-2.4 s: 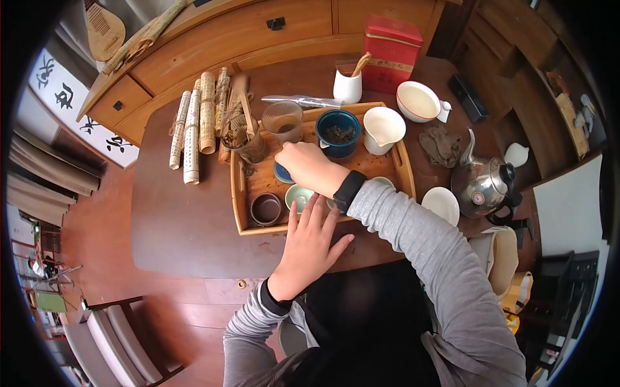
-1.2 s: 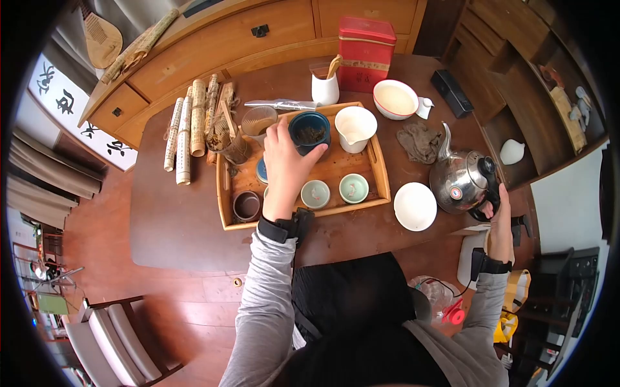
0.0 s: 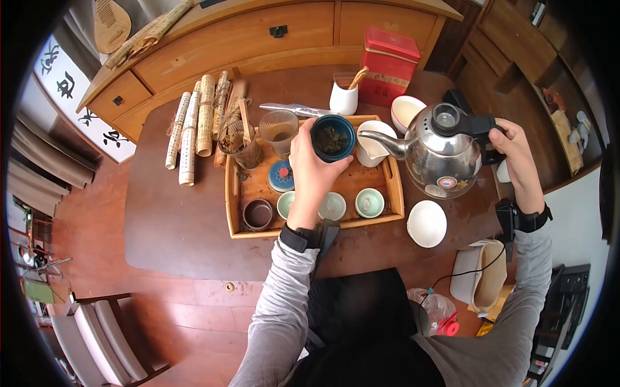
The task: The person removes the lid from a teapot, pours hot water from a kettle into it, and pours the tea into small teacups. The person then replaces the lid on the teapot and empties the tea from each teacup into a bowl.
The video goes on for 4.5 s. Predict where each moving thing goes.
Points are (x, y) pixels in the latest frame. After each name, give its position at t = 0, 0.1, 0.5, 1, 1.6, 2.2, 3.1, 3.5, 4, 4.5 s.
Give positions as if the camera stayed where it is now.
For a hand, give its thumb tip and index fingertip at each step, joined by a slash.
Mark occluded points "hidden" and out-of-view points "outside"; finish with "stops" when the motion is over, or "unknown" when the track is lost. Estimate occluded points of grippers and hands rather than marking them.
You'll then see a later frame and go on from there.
steel gooseneck kettle: (442, 150) (438, 146) (434, 134) (433, 134) (438, 129) (437, 132) (438, 136) (436, 138) (454, 142) (484, 187)
left hand: (346, 158)/(316, 120) (346, 157)/(316, 120) (348, 158)/(316, 121) (348, 158)/(316, 120) (345, 159)/(316, 119) (347, 157)/(315, 120) (348, 155)/(315, 124) (348, 155)/(314, 125) (347, 155)/(313, 127) (330, 195)/(291, 150)
right hand: (487, 129)/(480, 134) (479, 122)/(475, 131) (465, 107)/(466, 116) (461, 108)/(464, 112) (465, 101)/(471, 109) (465, 104)/(471, 113) (468, 111)/(468, 117) (468, 113)/(465, 116) (509, 132)/(494, 129) (524, 193)/(517, 201)

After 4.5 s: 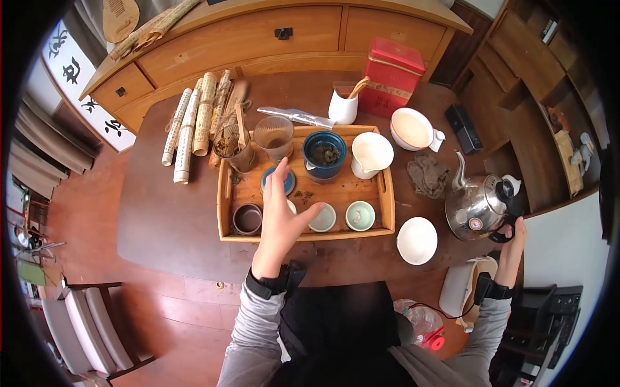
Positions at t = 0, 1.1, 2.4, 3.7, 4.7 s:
blue tea infuser with leaves: (324, 150) (324, 150) (326, 138) (323, 140) (327, 137)
left hand: (320, 207)/(284, 159) (332, 227)/(311, 197) (328, 228)/(316, 204) (328, 228)/(316, 203) (328, 222)/(311, 190)
right hand: (520, 216)/(512, 223) (463, 231)/(480, 171) (338, 157)/(309, 125) (339, 156)/(304, 128) (341, 156)/(308, 124)

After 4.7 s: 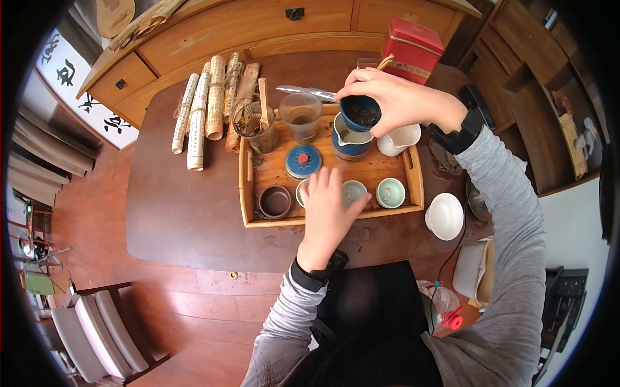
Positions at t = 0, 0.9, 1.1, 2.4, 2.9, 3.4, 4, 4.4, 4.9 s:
blue tea infuser with leaves: (360, 111) (357, 116) (356, 115) (351, 114) (358, 124) (363, 137) (363, 152) (365, 163) (364, 168)
blue ceramic teapot: (351, 139) (351, 139) (351, 139) (353, 141) (360, 142) (371, 149) (373, 159) (377, 167) (376, 168)
left hand: (361, 199)/(344, 167) (358, 141)/(348, 91) (355, 140)/(349, 89) (355, 140)/(347, 96) (364, 150)/(351, 103) (369, 165)/(359, 114) (368, 180)/(357, 129) (369, 189)/(360, 137) (368, 195)/(362, 141)
right hand: (376, 131)/(340, 98) (373, 132)/(332, 74) (374, 134)/(331, 67) (361, 161)/(343, 108) (365, 159)/(347, 114) (370, 169)/(351, 125) (374, 170)/(355, 132) (380, 174)/(359, 140) (381, 177)/(360, 146)

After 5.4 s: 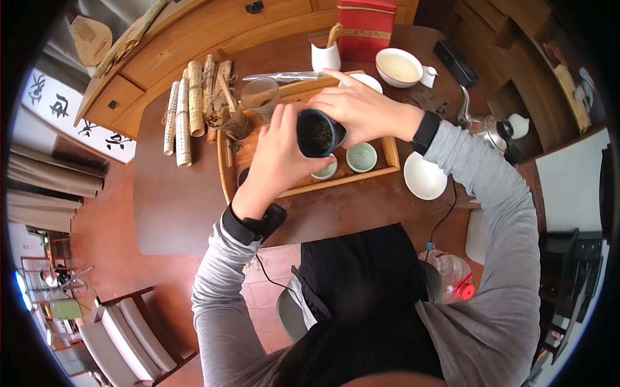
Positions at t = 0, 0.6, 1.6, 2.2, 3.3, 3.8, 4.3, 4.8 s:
blue tea infuser with leaves: (315, 134) (312, 127) (282, 126) (271, 130) (272, 126) (291, 118) (298, 110) (309, 112)
blue ceramic teapot: (337, 134) (333, 128) (306, 132) (298, 133) (299, 127) (309, 129) (296, 131) (308, 132)
left hand: (327, 157)/(306, 107) (328, 152)/(305, 101) (296, 154)/(283, 102) (284, 158)/(268, 105) (285, 151)/(269, 98) (300, 141)/(288, 91) (300, 136)/(292, 86) (290, 187)/(280, 153)
right hand: (342, 137)/(310, 112) (341, 133)/(308, 108) (309, 146)/(289, 107) (306, 138)/(278, 105) (301, 136)/(277, 101) (309, 146)/(292, 106) (306, 137)/(293, 100) (318, 141)/(305, 102)

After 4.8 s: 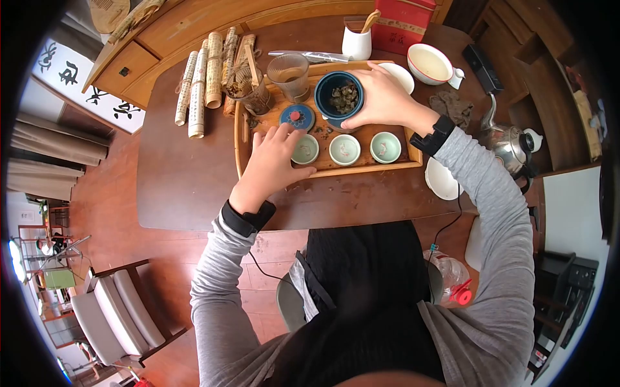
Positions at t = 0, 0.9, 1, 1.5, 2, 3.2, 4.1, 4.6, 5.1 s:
blue tea infuser with leaves: (339, 95) (329, 98) (327, 98) (314, 98) (308, 103) (311, 101) (319, 90) (339, 88) (344, 83)
blue ceramic teapot: (336, 115) (326, 119) (324, 119) (314, 120) (304, 110) (304, 101) (315, 97) (340, 111) (345, 106)
dark brown teacup: (270, 160) (266, 159) (266, 159) (267, 143) (293, 136) (301, 138) (307, 138) (265, 150) (261, 160)
left hand: (309, 169)/(303, 133) (272, 178)/(262, 140) (272, 176)/(261, 142) (280, 158)/(262, 128) (304, 152)/(286, 115) (310, 154)/(295, 118) (314, 156)/(301, 118) (276, 165)/(259, 136) (271, 175)/(254, 148)
right hand: (346, 126)/(336, 83) (335, 129)/(327, 81) (332, 128)/(325, 80) (322, 129)/(310, 78) (322, 122)/(305, 79) (321, 108)/(306, 73) (332, 106)/(315, 65) (348, 116)/(337, 75) (355, 113)/(338, 77)

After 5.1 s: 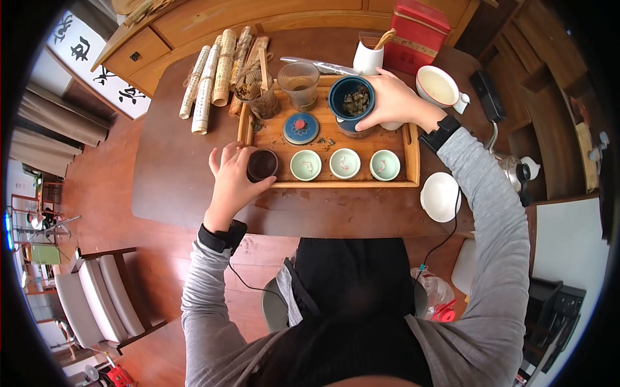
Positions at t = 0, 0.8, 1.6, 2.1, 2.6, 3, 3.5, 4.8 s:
blue tea infuser with leaves: (352, 98) (357, 98) (362, 97) (361, 108) (362, 100) (358, 109) (357, 100) (358, 93)
blue ceramic teapot: (351, 121) (354, 121) (358, 118) (357, 110) (355, 90) (350, 94) (349, 85) (352, 112)
pale green teacup: (385, 164) (387, 164) (352, 150) (349, 147) (346, 144) (348, 144) (347, 143) (357, 152)
left hand: (269, 180)/(256, 152) (393, 180)/(372, 155) (360, 164)/(340, 138) (358, 158)/(337, 132) (355, 157)/(334, 132) (356, 156)/(335, 130) (356, 156)/(334, 129) (366, 166)/(344, 141)
right hand: (359, 128)/(346, 91) (364, 128)/(351, 88) (367, 125)/(356, 80) (367, 122)/(350, 78) (365, 107)/(348, 65) (364, 112)/(345, 75) (362, 99)/(342, 63) (362, 120)/(347, 75)

